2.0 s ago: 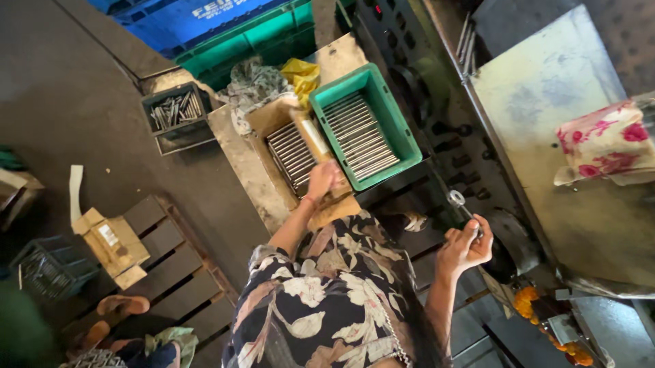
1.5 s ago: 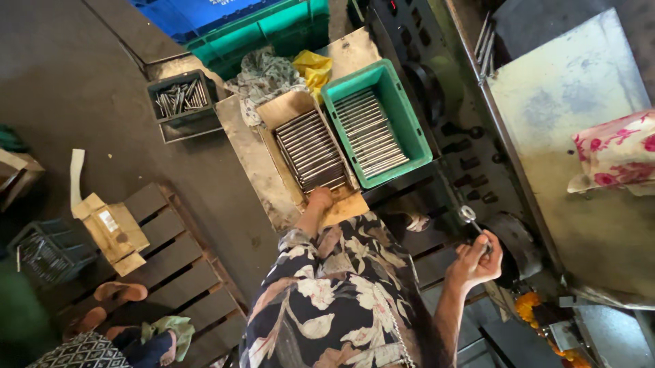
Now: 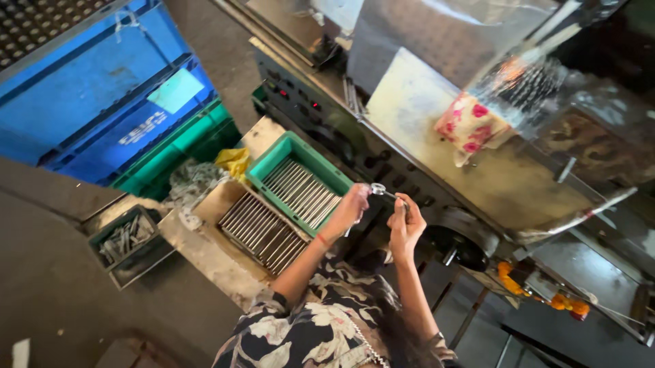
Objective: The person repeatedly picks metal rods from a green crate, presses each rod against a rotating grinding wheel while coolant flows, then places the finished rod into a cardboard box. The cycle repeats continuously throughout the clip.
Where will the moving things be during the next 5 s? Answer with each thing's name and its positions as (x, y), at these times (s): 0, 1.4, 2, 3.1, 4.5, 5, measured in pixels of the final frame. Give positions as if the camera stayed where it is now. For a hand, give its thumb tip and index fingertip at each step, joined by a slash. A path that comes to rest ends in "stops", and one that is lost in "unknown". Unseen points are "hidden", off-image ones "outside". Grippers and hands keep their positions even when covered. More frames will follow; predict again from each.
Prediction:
steel ring driving dog with screw handle: (383, 191) (449, 189) (489, 172) (539, 45) (514, 36) (514, 34)
steel ring driving dog with screw handle: hidden hidden hidden (532, 24) (502, 37) (505, 37)
steel rod: hidden hidden hidden (551, 39) (519, 48) (525, 48)
steel rod: (354, 216) (440, 192) (456, 193) (540, 69) (535, 47) (539, 43)
left hand: (364, 192)/(366, 188) (466, 200)/(457, 194) (499, 180)/(489, 179) (563, 36)/(551, 34) (541, 35)/(518, 31) (537, 26)/(521, 27)
right hand: (398, 202)/(396, 196) (461, 212)/(462, 202) (494, 205)/(482, 215) outside outside outside

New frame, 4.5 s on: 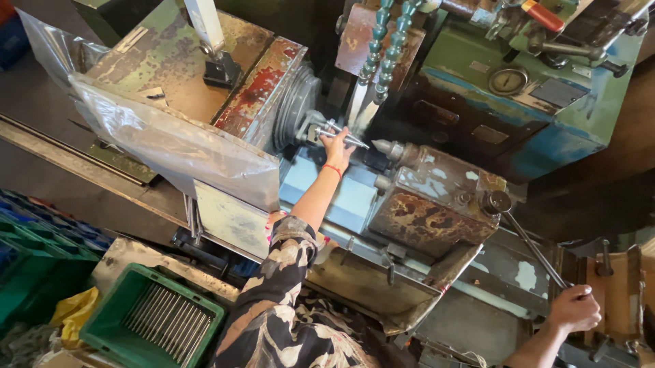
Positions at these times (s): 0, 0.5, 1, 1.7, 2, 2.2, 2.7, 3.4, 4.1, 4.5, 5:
steel ring driving dog with screw handle: (326, 128) (325, 127) (325, 127) (324, 131) (327, 129) (319, 132) (291, 144) hidden hidden hidden hidden
steel ring driving dog with screw handle: (314, 133) (315, 133) (317, 134) (317, 139) (317, 141) (324, 123) (257, 239) (144, 338) outside (112, 352) outside
steel rod: (336, 138) (340, 138) (341, 138) (341, 142) (338, 147) (349, 140) (254, 246) (144, 339) outside (126, 360) (170, 358)
steel rod: (348, 136) (350, 133) (351, 133) (349, 137) (350, 139) (345, 142) (325, 156) hidden hidden hidden hidden
long steel tailstock lever: (538, 255) (534, 258) (533, 259) (530, 262) (540, 274) (530, 278) stops
left hand: (349, 125)/(332, 120) (341, 118)/(332, 117) (341, 120)/(331, 118) (340, 121)/(328, 119) (337, 120)/(323, 124) (347, 119)/(341, 126) (274, 242)/(278, 240) (162, 318)/(158, 338) (122, 347)/outside (136, 344)/(146, 341) (190, 340)/(184, 342)
right hand: (594, 285)/(573, 294) (578, 289)/(565, 298) (568, 293)/(561, 310) (555, 294)/(556, 305) (545, 321)/(571, 323) (473, 362)/(473, 360) outside (184, 326)/(182, 337) (140, 357)/(141, 351) (132, 349)/(135, 342) outside

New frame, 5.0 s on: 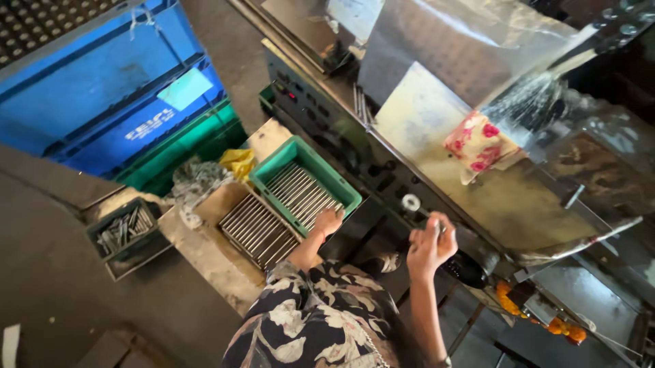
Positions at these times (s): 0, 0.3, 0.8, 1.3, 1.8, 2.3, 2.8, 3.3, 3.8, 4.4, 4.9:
steel ring driving dog with screw handle: (414, 205) (421, 231) (408, 235) (402, 239) (404, 242) (404, 233) (404, 203) (401, 234) (406, 212) (419, 223) (431, 228)
steel rod: (330, 214) (312, 204) (306, 204) stops
steel rod: hidden hidden hidden hidden hidden (320, 229) (385, 208) (390, 236) (380, 233) (407, 229) (401, 250)
left hand: (349, 206)/(337, 209) (311, 206)/(311, 225) (302, 271)/(289, 286) (312, 257)/(303, 266) (303, 266)/(299, 268) (308, 221)/(308, 219) (391, 211)/(395, 197) (401, 252)/(406, 233) (416, 218)/(410, 217) (436, 236)/(430, 229) (445, 236)/(436, 234)
right hand: (435, 220)/(434, 216) (437, 246)/(435, 241) (424, 249)/(423, 243) (417, 251)/(418, 246) (419, 255)/(419, 249) (418, 246)/(418, 240) (422, 217)/(421, 211) (420, 228)/(411, 243) (424, 228)/(427, 225) (432, 252)/(430, 241) (444, 256)/(432, 264)

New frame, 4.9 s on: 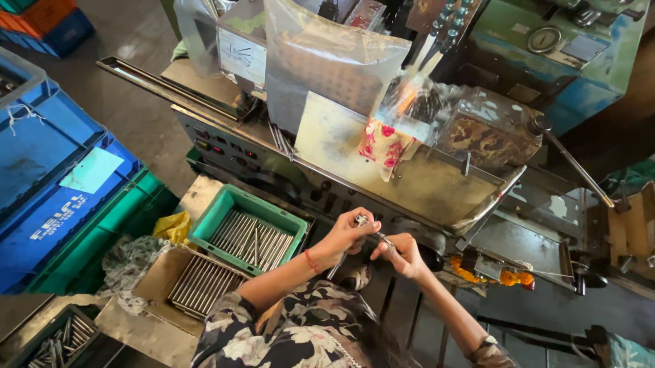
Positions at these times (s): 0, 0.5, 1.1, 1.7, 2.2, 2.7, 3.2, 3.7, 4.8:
steel ring driving dog with screw handle: hidden hidden hidden hidden hidden (395, 72) (402, 70) (406, 69) (404, 45)
steel ring driving dog with screw handle: (364, 223) (360, 209) (384, 134) hidden hidden (406, 82) (411, 72) (404, 71) hidden
steel rod: hidden hidden hidden hidden hidden (413, 78) (411, 79) (423, 81) (423, 61)
steel rod: (344, 251) (339, 235) (387, 142) hidden hidden (412, 99) (416, 88) (418, 80) hidden
left hand: (376, 225)/(369, 227) (368, 210)/(364, 212) (395, 145)/(389, 139) (421, 72)/(414, 72) (415, 76)/(408, 75) (416, 75)/(411, 71) (426, 69)/(417, 69) (428, 71)/(410, 66) (424, 46)/(417, 49)
right hand: (383, 244)/(378, 256) (367, 232)/(369, 246) (558, 163)/(556, 169) (595, 168)/(593, 187) (604, 175)/(596, 193) (605, 180)/(597, 197) (613, 176)/(602, 191) (616, 182)/(601, 198) (519, 249)/(502, 248)

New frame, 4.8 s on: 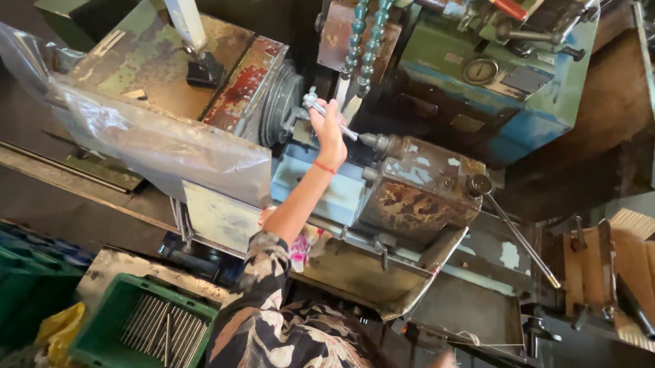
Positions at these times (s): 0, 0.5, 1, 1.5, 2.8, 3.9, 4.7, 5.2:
steel ring driving dog with screw handle: (310, 100) (265, 203) (165, 296) (139, 345) (174, 344) outside (248, 367) (200, 362)
steel rod: (334, 121) (262, 213) (159, 307) (120, 367) (172, 362) outside outside hidden
steel rod: hidden hidden hidden hidden hidden hidden outside (185, 364)
left hand: (334, 101)/(328, 103) (280, 209)/(278, 217) (180, 287)/(173, 303) (141, 336)/(139, 354) (189, 341)/(186, 338) outside outside (191, 357)/(193, 355)
right hand: (464, 327)/(446, 326) (441, 350)/(431, 352) (241, 294)/(241, 296) (173, 318)/(176, 330) (196, 351)/(202, 337) outside/(266, 364) outside/(268, 365) outside/(225, 360)

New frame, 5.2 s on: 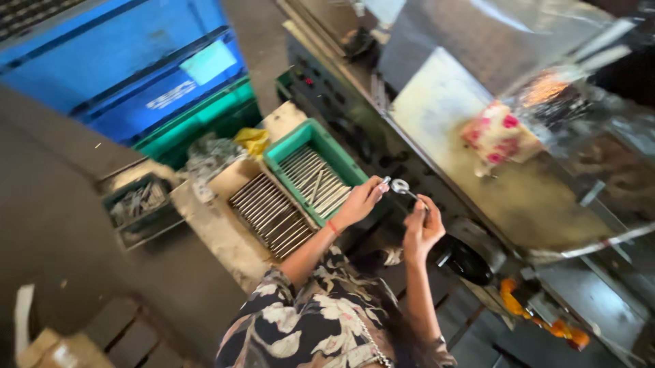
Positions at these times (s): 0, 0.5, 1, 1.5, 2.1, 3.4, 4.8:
steel ring driving dog with screw handle: (403, 188) (413, 196) (412, 189) (431, 196) (460, 197) (545, 106) hidden
steel rod: (377, 190) (399, 203) (408, 193) (421, 199) (427, 212) (523, 122) (541, 111)
left hand: (385, 186)/(384, 188) (411, 203)/(416, 189) (428, 198)/(423, 186) (449, 205)/(441, 199) (468, 202)/(464, 200) (552, 118)/(548, 118) (566, 74)/(560, 73)
right hand: (419, 203)/(419, 197) (430, 215)/(430, 209) (440, 206)/(427, 215) (445, 219)/(451, 212) (456, 230)/(451, 236) outside outside

